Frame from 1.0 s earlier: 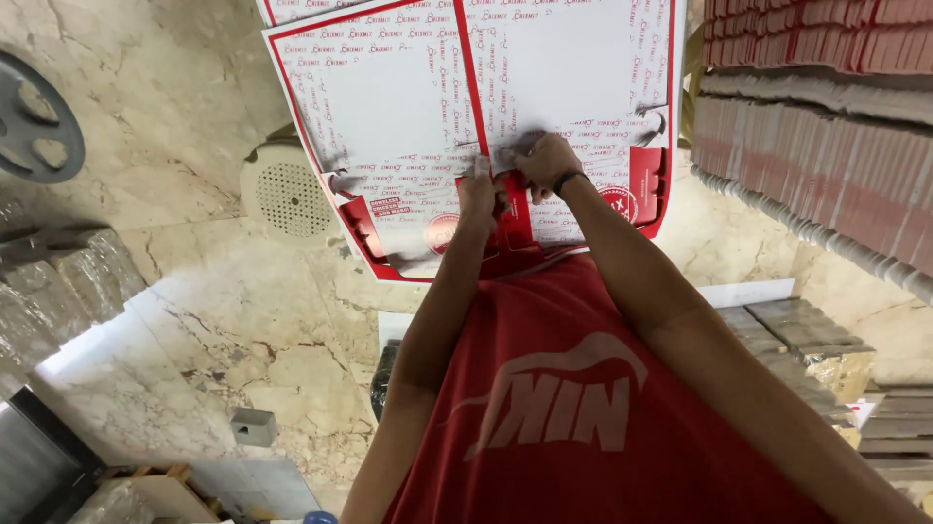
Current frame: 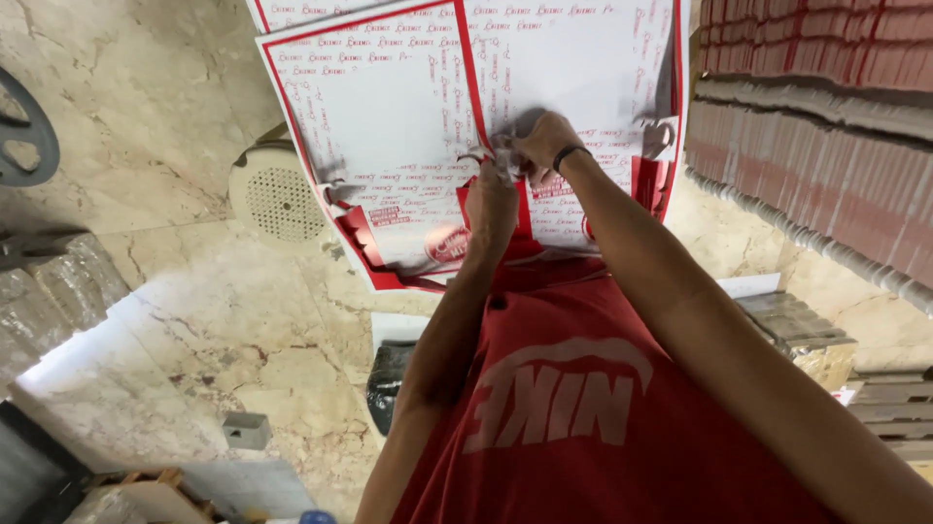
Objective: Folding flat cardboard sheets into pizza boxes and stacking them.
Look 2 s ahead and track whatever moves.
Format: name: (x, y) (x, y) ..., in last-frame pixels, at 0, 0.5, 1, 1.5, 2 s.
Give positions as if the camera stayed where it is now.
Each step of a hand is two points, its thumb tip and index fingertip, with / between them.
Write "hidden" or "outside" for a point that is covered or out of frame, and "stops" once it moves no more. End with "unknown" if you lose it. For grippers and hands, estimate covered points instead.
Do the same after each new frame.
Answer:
left hand: (504, 175)/(502, 176) (502, 182)/(509, 172) (493, 159)/(499, 170) (503, 158)/(510, 170) (517, 167)/(517, 159)

